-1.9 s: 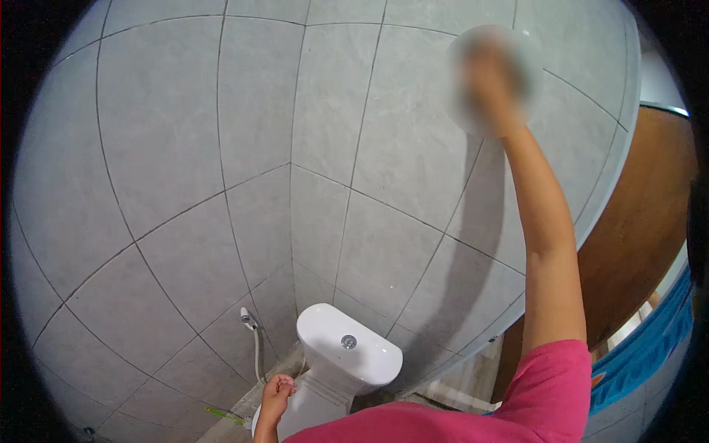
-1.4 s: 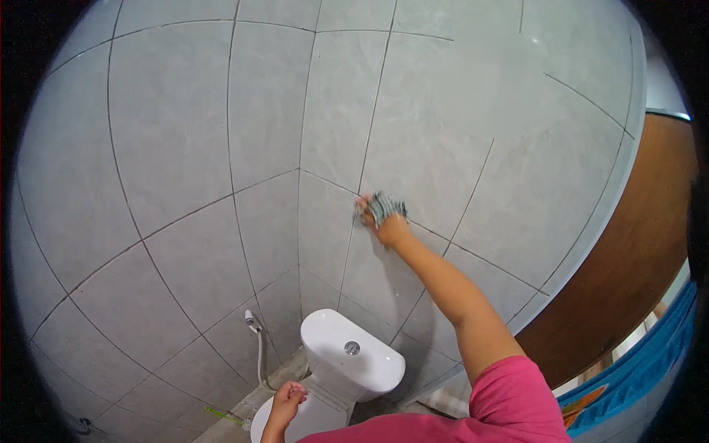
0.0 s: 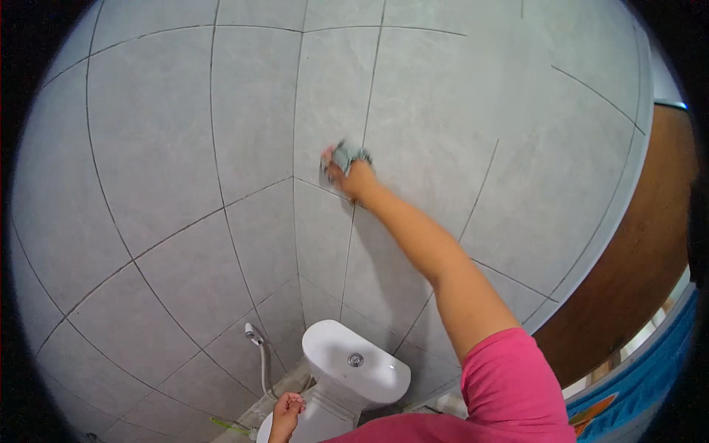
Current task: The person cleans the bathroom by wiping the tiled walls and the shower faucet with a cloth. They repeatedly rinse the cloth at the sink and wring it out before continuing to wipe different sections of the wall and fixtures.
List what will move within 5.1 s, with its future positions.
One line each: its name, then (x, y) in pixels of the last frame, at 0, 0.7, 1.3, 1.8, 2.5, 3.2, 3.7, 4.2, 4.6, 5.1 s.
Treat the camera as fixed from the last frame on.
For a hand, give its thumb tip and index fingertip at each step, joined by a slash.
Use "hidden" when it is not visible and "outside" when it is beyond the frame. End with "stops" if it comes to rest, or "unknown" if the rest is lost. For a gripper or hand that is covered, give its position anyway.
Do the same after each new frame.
green and white checkered cloth: (347, 158) (436, 208) (559, 184) (471, 336) (520, 301) (552, 292) (468, 359) (504, 292) (460, 359) (516, 272)
left hand: (298, 399)/(300, 400) (303, 409)/(304, 409) (318, 414)/(319, 413) (333, 408)/(333, 408) (335, 407)/(335, 409) (337, 400)/(337, 400) (354, 398)/(354, 398) (340, 407)/(340, 405) (360, 404)/(360, 403) (347, 406)/(346, 404)
right hand: (334, 171)/(326, 157) (415, 219)/(414, 194) (536, 174)/(549, 160) (456, 336)/(457, 328) (508, 288)/(516, 294) (538, 284)/(568, 281) (454, 368)/(457, 362) (481, 288)/(492, 282) (451, 366)/(444, 356) (500, 265)/(512, 262)

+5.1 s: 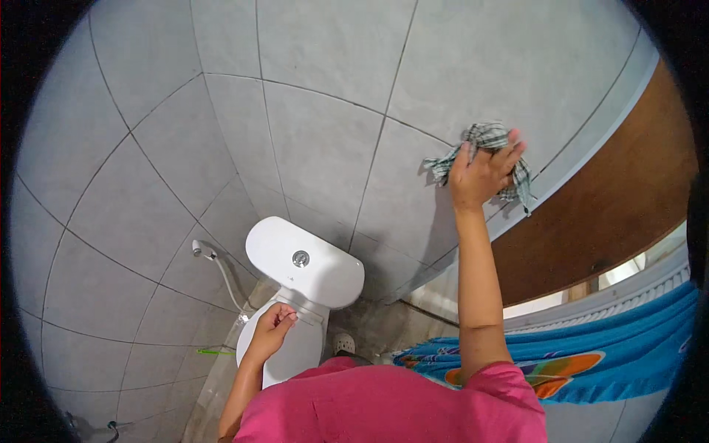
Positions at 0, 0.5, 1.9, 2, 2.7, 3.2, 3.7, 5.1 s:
green and white checkered cloth: (486, 157) (399, 225) (492, 174) (491, 183) (414, 270) (401, 262) (405, 266) (413, 253)
left hand: (294, 316)/(294, 314) (299, 312)/(299, 311) (290, 309)/(291, 309) (290, 308)/(291, 309) (310, 301)/(311, 301) (313, 300)/(314, 299) (334, 288)/(333, 288) (317, 298)/(316, 297)
right hand: (465, 145)/(482, 144) (387, 229)/(379, 213) (465, 168)/(486, 164) (465, 173)/(487, 171) (432, 271)/(421, 272) (420, 257)/(414, 246) (427, 258)/(420, 245) (433, 240)/(420, 234)

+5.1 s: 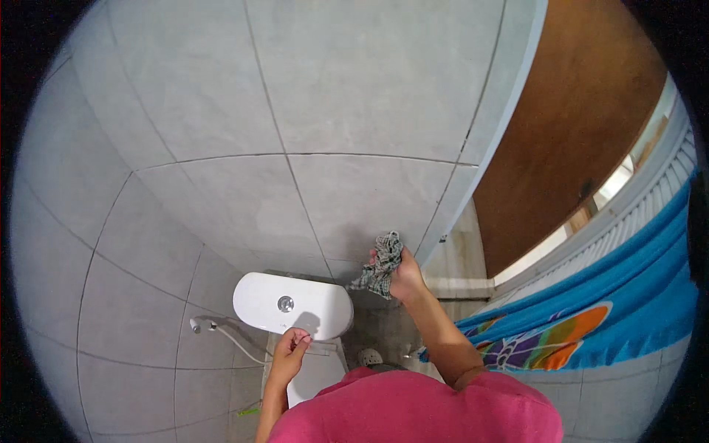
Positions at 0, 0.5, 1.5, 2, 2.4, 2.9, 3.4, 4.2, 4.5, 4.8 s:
green and white checkered cloth: (381, 265) (359, 252) (366, 207) (351, 195) (338, 209) (337, 212) (331, 200) (344, 185) (353, 164) (378, 94)
left hand: (307, 339)/(307, 338) (296, 356)/(295, 354) (286, 363)/(285, 358) (284, 364)/(283, 360) (282, 362)/(282, 359) (282, 360)/(282, 357) (280, 361)/(279, 358) (277, 369)/(277, 366) (276, 372)/(276, 370) (274, 375)/(274, 372)
right hand: (396, 245)/(381, 244) (369, 235)/(351, 239) (366, 196)/(358, 190) (342, 194)/(340, 185) (330, 206)/(329, 197) (329, 209)/(330, 199) (323, 185)/(334, 187) (336, 162)/(354, 171) (342, 149)/(362, 143) (362, 76)/(388, 55)

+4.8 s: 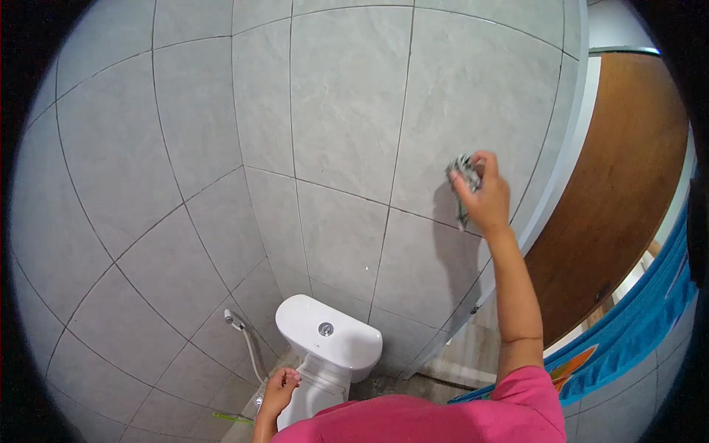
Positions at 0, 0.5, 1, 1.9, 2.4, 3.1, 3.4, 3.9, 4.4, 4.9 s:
green and white checkered cloth: (464, 184) (515, 108) (483, 147) (542, 88) (540, 88) (541, 87) (539, 91) (510, 128) (451, 167) (459, 37)
left hand: (296, 378)/(296, 376) (299, 379)/(300, 377) (309, 374)/(309, 371) (314, 375)/(313, 373) (318, 375)/(317, 373) (314, 376)/(314, 375) (311, 377)/(311, 376) (311, 380)/(311, 377) (308, 382)/(308, 380) (299, 385)/(298, 383)
right hand: (459, 171)/(475, 162) (495, 109)/(509, 88) (472, 161)/(477, 136) (528, 91)/(540, 73) (527, 89)/(539, 71) (526, 89)/(538, 69) (525, 95)/(538, 76) (495, 135)/(506, 116) (443, 183)/(433, 162) (435, 37)/(444, 18)

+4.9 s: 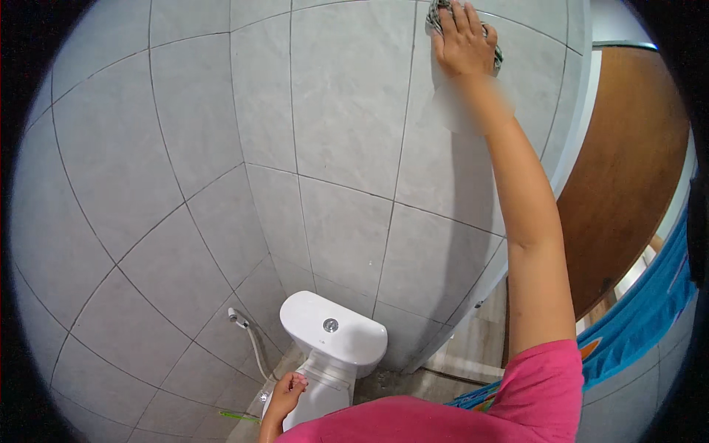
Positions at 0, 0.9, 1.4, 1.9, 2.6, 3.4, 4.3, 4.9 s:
green and white checkered cloth: (461, 30) (333, 35) (283, 184) (349, 279) (404, 352) outside hidden hidden
left hand: (305, 382)/(304, 380) (300, 386)/(299, 385) (305, 391)/(304, 391) (310, 389)/(308, 389) (325, 387)/(324, 386) outside outside unknown
right hand: (437, 31)/(446, 11) (318, 42)/(312, 26) (285, 196)/(275, 184) (347, 288)/(337, 277) (403, 356)/(402, 350) outside unknown

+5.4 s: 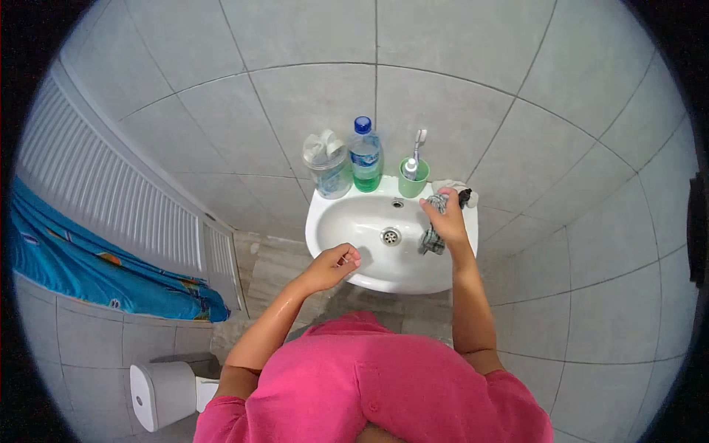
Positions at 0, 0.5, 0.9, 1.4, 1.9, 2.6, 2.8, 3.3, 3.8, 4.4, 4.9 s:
green and white checkered cloth: (435, 224) (462, 249) (421, 256) (413, 232) (424, 240) (402, 244) (387, 247) (369, 250) (277, 291) (253, 345) (242, 372)
left hand: (358, 264)/(357, 260) (401, 256)/(402, 256) (405, 254)/(404, 256) (407, 233)/(412, 247) (419, 223)/(428, 231) (403, 225)/(410, 239) (388, 231)/(398, 240) (377, 249)/(384, 247) (276, 291)/(288, 292) (231, 353)/(205, 336) (244, 381)/(221, 366)
right hand: (427, 200)/(446, 188) (451, 220)/(462, 213) (429, 239)/(431, 232) (430, 217)/(425, 218) (422, 243)/(426, 233) (466, 208)/(466, 215) (456, 199)/(458, 215) (376, 244)/(373, 231) (275, 287)/(274, 275) (210, 345)/(222, 343) (227, 375)/(239, 375)

